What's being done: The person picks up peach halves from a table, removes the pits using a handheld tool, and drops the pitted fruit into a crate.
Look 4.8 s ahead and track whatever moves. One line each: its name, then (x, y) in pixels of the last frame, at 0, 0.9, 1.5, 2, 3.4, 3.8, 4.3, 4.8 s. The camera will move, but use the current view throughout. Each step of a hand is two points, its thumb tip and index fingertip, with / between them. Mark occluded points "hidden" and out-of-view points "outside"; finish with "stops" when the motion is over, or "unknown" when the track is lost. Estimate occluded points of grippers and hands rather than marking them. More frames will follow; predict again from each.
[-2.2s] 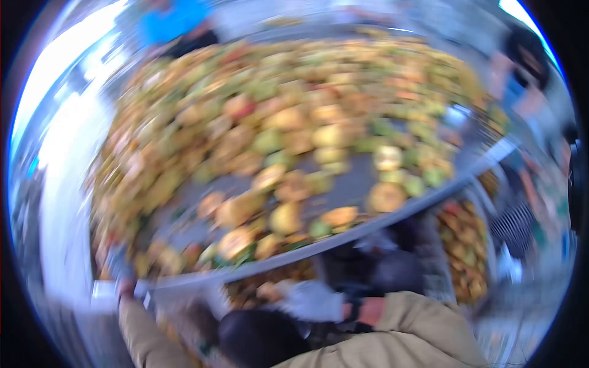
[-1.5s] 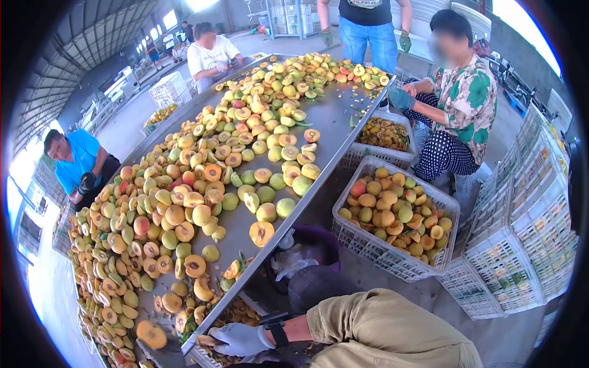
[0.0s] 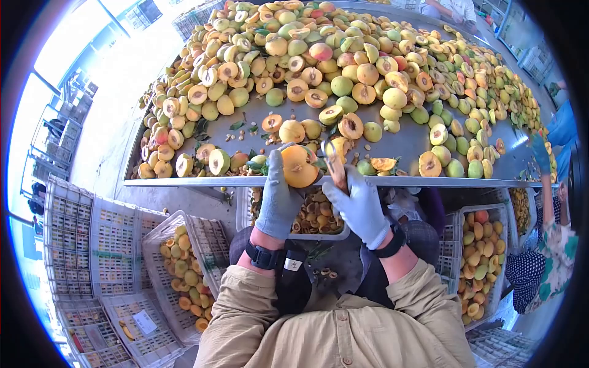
wooden-handled pitting tool: (335, 167) (291, 154) (285, 176) (288, 173) (303, 184) (326, 180) (307, 185) (298, 186)
orange peach half: (298, 166) (275, 164) (195, 164) (188, 166) stops
yellow peach half: hidden hidden hidden (156, 144) (293, 166) (294, 175) (294, 174) (290, 173)
left hand: (273, 153)/(295, 146) (280, 162)/(270, 153) (185, 159)/(185, 157) (163, 143)/(161, 140) (283, 168)/(291, 156) (309, 179)/(299, 162) (261, 161)/(288, 153) (258, 166)/(279, 155)
right hand: (327, 185)/(333, 184) (289, 169)/(297, 166) (286, 191)/(296, 185) (283, 186)/(293, 174) (307, 202)/(313, 196) (325, 199)/(329, 188) (306, 201)/(316, 199) (296, 204)/(305, 195)

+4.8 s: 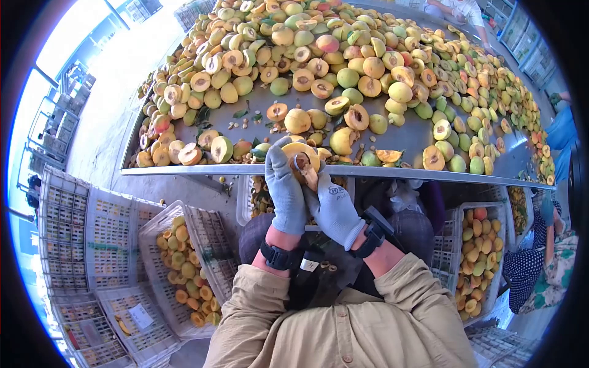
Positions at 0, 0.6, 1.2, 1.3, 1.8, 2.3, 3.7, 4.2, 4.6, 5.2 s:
wooden-handled pitting tool: (308, 174) (303, 185) (313, 207) (327, 217) (326, 211) (307, 202) (333, 175) (324, 181) (314, 190) (319, 207)
yellow peach half: (301, 159) (299, 167) (176, 213) hidden hidden hidden hidden hidden hidden hidden
red-blushed peach half: hidden hidden hidden hidden hidden (164, 127) (288, 156) (316, 167) (308, 170) (313, 184)
left hand: (270, 151)/(290, 141) (269, 153)/(295, 147) (158, 205)/(166, 197) (158, 229)/(160, 225) (152, 150)/(145, 148) (173, 141)/(166, 134) (287, 149)/(285, 138) (286, 153)/(304, 145) (283, 158)/(298, 148) (294, 163)/(312, 166)
right hand: (305, 192)/(314, 183) (304, 198)/(305, 212) (313, 219)/(321, 214) (327, 224)/(329, 219) (324, 216)/(331, 208) (308, 212)/(315, 204) (337, 191)/(336, 190) (324, 195)/(334, 195) (310, 203)/(318, 200) (329, 204)/(324, 229)

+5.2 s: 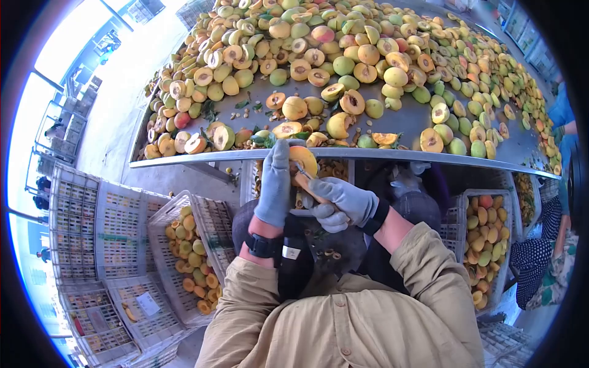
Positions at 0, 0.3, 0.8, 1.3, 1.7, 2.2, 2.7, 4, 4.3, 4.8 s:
wooden-handled pitting tool: (306, 182) (302, 182) (273, 165) (307, 164) (324, 149) (344, 141) (331, 147) (316, 148) (309, 159) (305, 164)
red-blushed peach half: (302, 162) (277, 161) (256, 153) hidden hidden hidden hidden hidden hidden hidden
deep orange peach half: (276, 100) (276, 100) (276, 100) (276, 100) (276, 100) (276, 115) (325, 154) (291, 144) (291, 145) (296, 146)
left hand: (282, 142)/(301, 146) (259, 152)/(271, 139) (240, 138)/(253, 131) (181, 164)/(171, 155) (275, 100)/(280, 84) (276, 108)/(267, 97) (314, 150)/(322, 140) (268, 133)/(287, 126) (264, 134)/(285, 127) (270, 135)/(290, 131)
right hand: (315, 179)/(311, 204) (315, 179)/(303, 205) (274, 180)/(288, 175) (310, 176)/(317, 181) (326, 159)/(324, 154) (340, 159)/(344, 153) (331, 160)/(340, 158) (308, 163)/(318, 158) (308, 173)/(317, 167) (298, 173)/(304, 169)

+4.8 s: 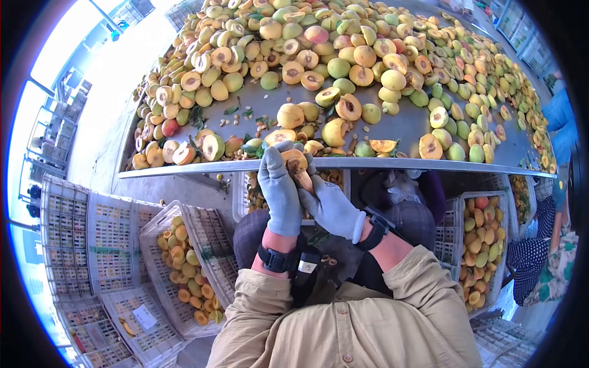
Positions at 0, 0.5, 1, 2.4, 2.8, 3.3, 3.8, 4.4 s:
wooden-handled pitting tool: (303, 179) (304, 193) (309, 196) (328, 154) (338, 154) (324, 160) (338, 153) (315, 169)
deep orange peach half: (294, 161) (298, 172) (194, 187) hidden hidden hidden hidden hidden
yellow peach half: (219, 90) (219, 90) (219, 90) (275, 136) (311, 156) (291, 154) (307, 157) (303, 152)
left hand: (265, 150)/(287, 145) (279, 154)/(298, 157) (176, 178)/(186, 171) (253, 128)/(267, 121) (286, 145)/(298, 130) (275, 149)/(289, 136) (299, 156)/(301, 139) (271, 144)/(293, 132)
right hand: (297, 190)/(302, 184) (311, 194)/(310, 219) (308, 205)/(316, 217) (329, 171)/(331, 170) (330, 170)/(333, 172) (323, 177)/(325, 169) (336, 165)/(336, 157) (311, 185)/(321, 178)

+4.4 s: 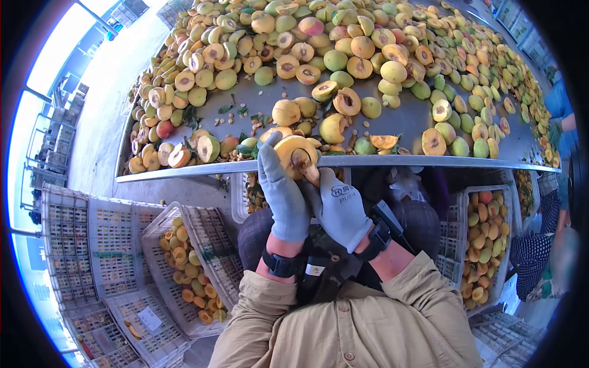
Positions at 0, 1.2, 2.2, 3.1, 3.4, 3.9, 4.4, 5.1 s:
wooden-handled pitting tool: (310, 171) (294, 206) (309, 212) (330, 182) (320, 186) (303, 215) (291, 208) (293, 241)
yellow peach half: (296, 156) (293, 183) (147, 239) hidden hidden hidden hidden hidden
yellow-orange peach half: (308, 75) (308, 75) (308, 75) (312, 70) (292, 65) (289, 219) (270, 217) (275, 231)
left hand: (261, 149)/(285, 133) (263, 159)/(288, 152) (145, 241)/(134, 237) (316, 77)/(311, 59) (304, 68)/(292, 56) (291, 221)/(285, 209) (269, 218)/(260, 210) (242, 234)/(263, 217)
right hand: (307, 188)/(318, 181) (302, 207)/(303, 234) (309, 210)/(314, 204) (330, 188)/(335, 185) (325, 189)/(323, 200) (297, 204)/(293, 222) (291, 213)/(299, 219) (295, 254)/(306, 251)

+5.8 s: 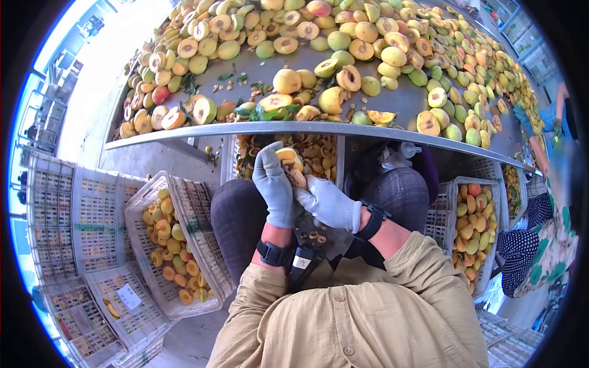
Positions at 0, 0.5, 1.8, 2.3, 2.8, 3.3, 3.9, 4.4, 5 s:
wooden-handled pitting tool: (297, 178) (312, 173) (321, 108) (357, 106) (330, 119) (305, 128) (303, 136) (294, 148) (288, 161)
yellow-orange peach half: (289, 159) (301, 155) hidden hidden hidden hidden hidden hidden hidden
yellow-orange peach half: (285, 44) (285, 44) (285, 44) (284, 51) (273, 106) (289, 120) (291, 122) (283, 133) hidden
left hand: (267, 152)/(279, 147) (281, 143)/(295, 143) (202, 100)/(202, 92) (296, 47)/(289, 33) (282, 86)/(280, 77) (267, 94)/(284, 90) (273, 99)/(286, 98) (261, 106)/(286, 109) (138, 183)/(131, 175)
right hand: (294, 192)/(299, 197) (308, 184)/(311, 199) (321, 122)/(320, 134) (357, 115)/(353, 125) (331, 132)/(332, 132) (302, 142)/(309, 129) (298, 149)/(303, 143) (304, 145)/(299, 174) (291, 171)/(293, 182)

